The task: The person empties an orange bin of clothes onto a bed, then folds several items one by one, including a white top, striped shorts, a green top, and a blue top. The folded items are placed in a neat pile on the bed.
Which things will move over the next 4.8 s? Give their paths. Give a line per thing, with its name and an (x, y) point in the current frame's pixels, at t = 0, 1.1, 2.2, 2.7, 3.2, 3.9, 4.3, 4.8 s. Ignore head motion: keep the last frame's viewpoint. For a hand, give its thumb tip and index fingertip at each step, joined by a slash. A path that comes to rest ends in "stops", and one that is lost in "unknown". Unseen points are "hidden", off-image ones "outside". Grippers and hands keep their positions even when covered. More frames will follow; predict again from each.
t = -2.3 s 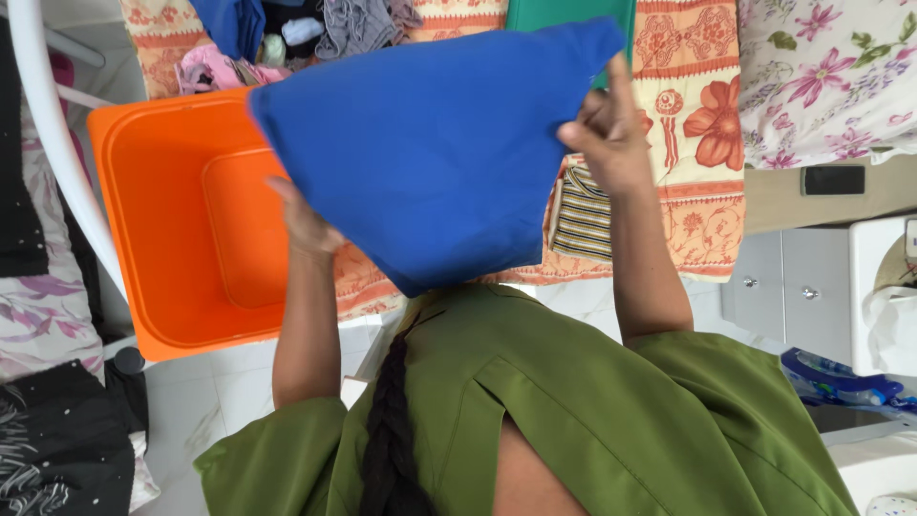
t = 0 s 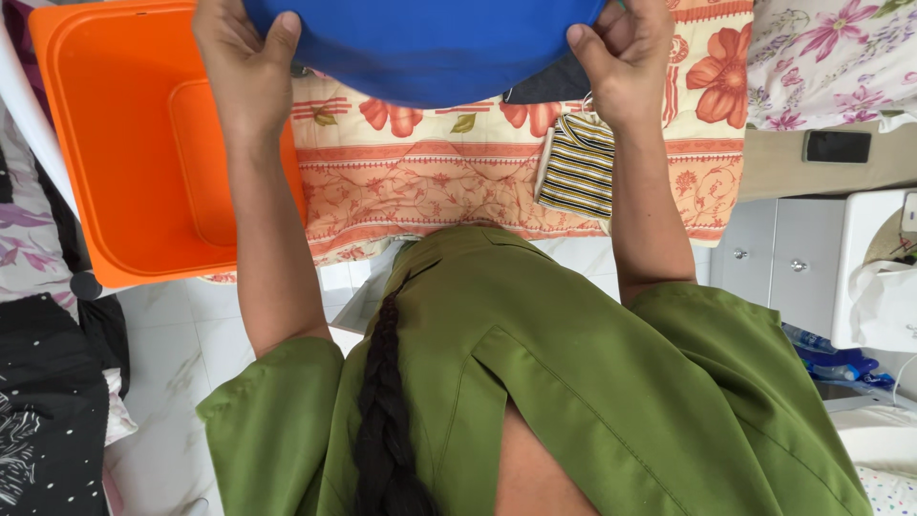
blue trousers: (427, 46) (423, 86) (434, 76) (438, 56) (453, 17) (452, 67) (455, 67) (485, 125)
right hand: (576, 31)/outside (512, 9)/outside (449, 144)/(449, 141) (470, 64)/(455, 71) unknown

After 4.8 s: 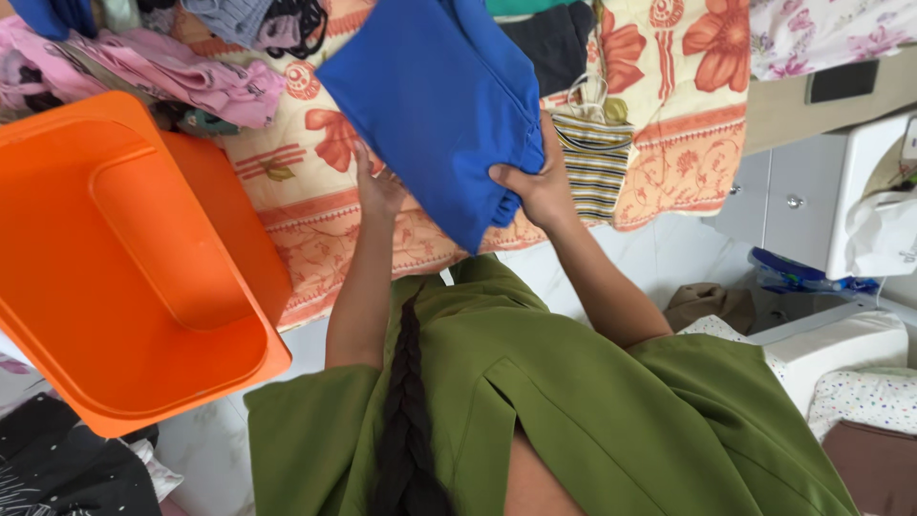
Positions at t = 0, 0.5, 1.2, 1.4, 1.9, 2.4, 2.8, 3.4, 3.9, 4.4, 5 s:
blue trousers: (437, 115) (428, 192) (394, 178) (393, 172) (440, 140) (441, 141) (501, 98) stops
orange plastic bin: (132, 261) (132, 261) (132, 261) (132, 261) (132, 261) (132, 261) (132, 261) (238, 265) (374, 432) outside outside
left hand: (365, 148)/(395, 143) (338, 230)/(342, 215) (320, 277)/(315, 266) (331, 265)/(312, 248) (503, 236)/(499, 211) (455, 228)/(436, 192) (353, 255)/(336, 238) (361, 308)/(323, 282) (483, 387)/(435, 393) (533, 438)/(494, 459) (500, 414)/(471, 429)
right hand: (494, 173)/(519, 107) (494, 234)/(482, 136) (471, 189)/(471, 154) (446, 196)/(444, 159) (479, 163)/(474, 135) (498, 165)/(504, 131) (360, 213)/(355, 201) (321, 232)/(307, 221) (409, 362)/(387, 357) (469, 444)/(452, 438) (471, 341)/(468, 337)

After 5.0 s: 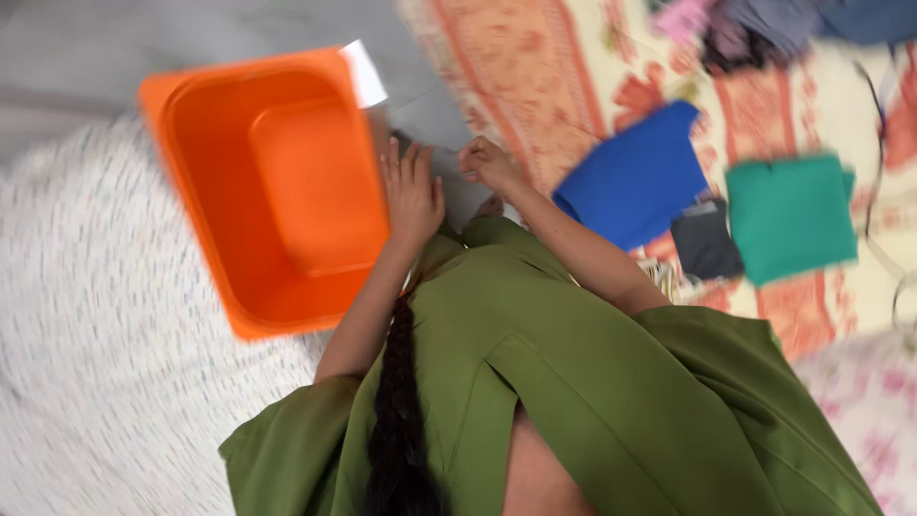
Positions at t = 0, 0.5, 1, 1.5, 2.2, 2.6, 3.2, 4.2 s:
blue trousers: (635, 179) (576, 146) (595, 145) outside outside outside outside outside
beige knit shorts: hidden hidden hidden hidden outside outside outside (724, 26)
left hand: (434, 182)/(424, 148) (531, 129)/(527, 105) (580, 97)/(589, 86) outside outside outside (618, 18)/outside (654, 45)/(677, 41)
right hand: (463, 157)/(464, 155) (602, 156)/(631, 168) (633, 146)/(633, 155) outside outside outside (632, 19)/(655, 1) (594, 92)/(603, 86)

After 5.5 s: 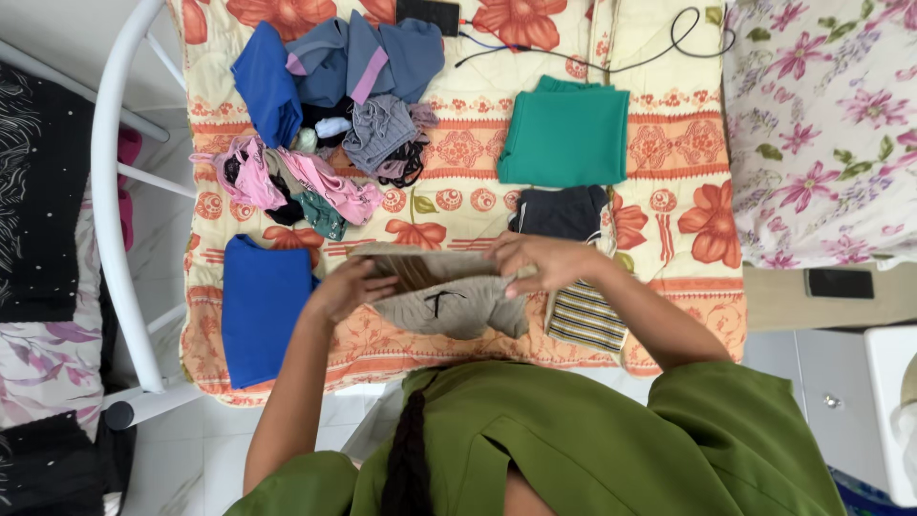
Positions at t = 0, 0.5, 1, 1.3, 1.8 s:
beige knit shorts: (447, 291) (425, 217) (455, 251) (455, 253) (449, 292)
left hand: (370, 265)/(378, 255) (368, 242)/(349, 223) (417, 347)/(417, 322) (428, 337)/(411, 324) (407, 345)/(403, 344)
right hand: (507, 296)/(516, 286) (521, 210)/(522, 201) (530, 307)/(526, 296) (524, 310)/(529, 300) (521, 336)/(521, 329)

